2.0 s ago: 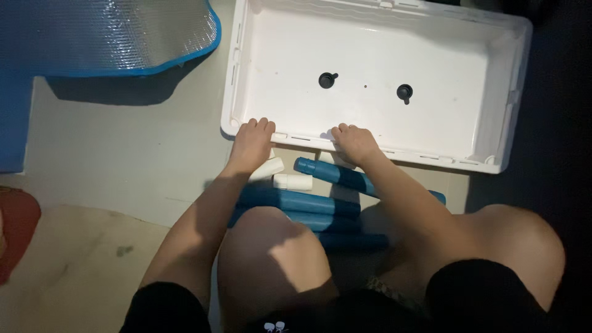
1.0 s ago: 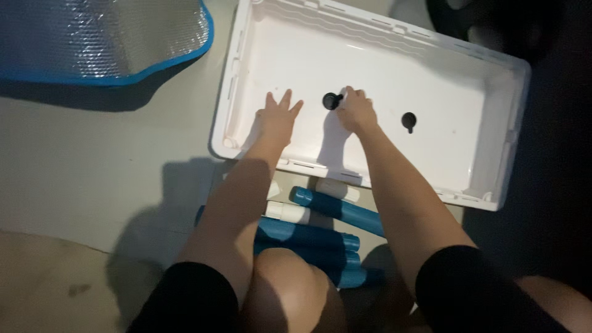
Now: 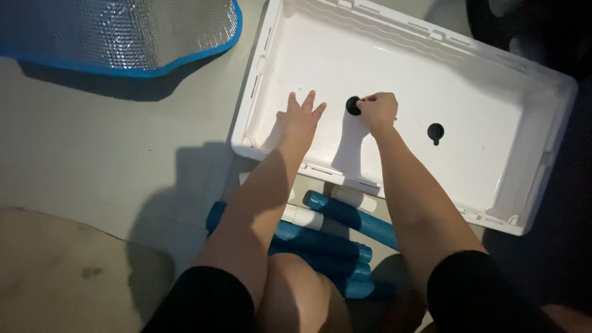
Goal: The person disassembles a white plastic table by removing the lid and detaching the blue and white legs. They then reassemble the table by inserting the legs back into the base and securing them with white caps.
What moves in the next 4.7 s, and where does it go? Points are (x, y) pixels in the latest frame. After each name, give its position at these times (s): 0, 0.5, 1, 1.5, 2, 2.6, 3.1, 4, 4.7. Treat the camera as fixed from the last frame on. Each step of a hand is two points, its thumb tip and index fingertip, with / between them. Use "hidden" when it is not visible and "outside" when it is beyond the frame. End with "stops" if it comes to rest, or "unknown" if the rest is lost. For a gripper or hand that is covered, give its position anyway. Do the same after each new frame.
black drain plug: (354, 105) (392, 154) (446, 229) stops
black drain plug: (436, 132) (436, 132) (436, 132) (436, 132) (436, 132) (449, 127) (449, 122) (498, 199) (434, 233)
left hand: (301, 132)/(323, 102) (313, 143)/(326, 105) (352, 147)/(359, 126) (349, 146)/(357, 125) (463, 151)/(491, 115) (352, 177)/(361, 164) (353, 174)/(358, 165) (345, 167)/(349, 162) (359, 183)/(365, 165)
right hand: (358, 104)/(361, 102) (392, 144)/(393, 139) (434, 211)/(437, 210) (474, 201)/(475, 202) outside (441, 135)/(441, 130) (438, 144)/(437, 141) (492, 186)/(487, 194) (436, 234)/(440, 221)

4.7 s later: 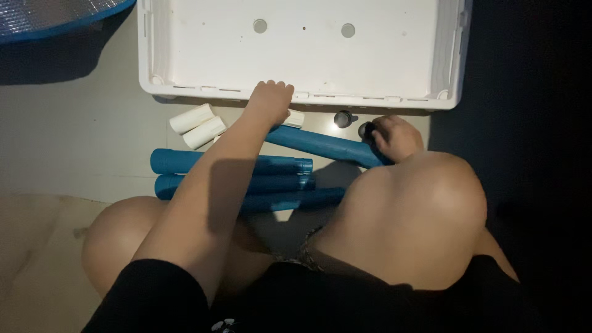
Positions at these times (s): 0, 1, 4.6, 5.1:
white plastic tub: (303, 25) (312, 13) outside outside
black drain plug: (367, 131) (384, 134) stops
short white plastic tube: (293, 118) (293, 118) outside outside
left hand: (286, 113)/(286, 95) (279, 108)/(291, 90) outside outside
right hand: (375, 133)/(376, 121) (389, 103)/(383, 95) outside outside

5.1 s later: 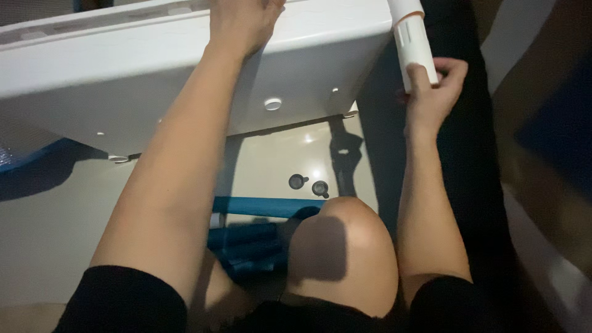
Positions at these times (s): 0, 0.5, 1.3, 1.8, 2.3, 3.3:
white plastic tub: (190, 79) (196, 82) (206, 84) (204, 84) (201, 80) (199, 82)
short white plastic tube: (414, 51) (410, 56) (406, 49) (407, 49) (402, 45) (405, 44)
left hand: outside/(275, 2) (310, 8)/(314, 2) outside outside stops
right hand: (415, 69)/(435, 64) (400, 62)/(417, 45) (402, 81)/(427, 53) (395, 78)/(416, 56) (397, 71)/(420, 44) (402, 67)/(422, 40)

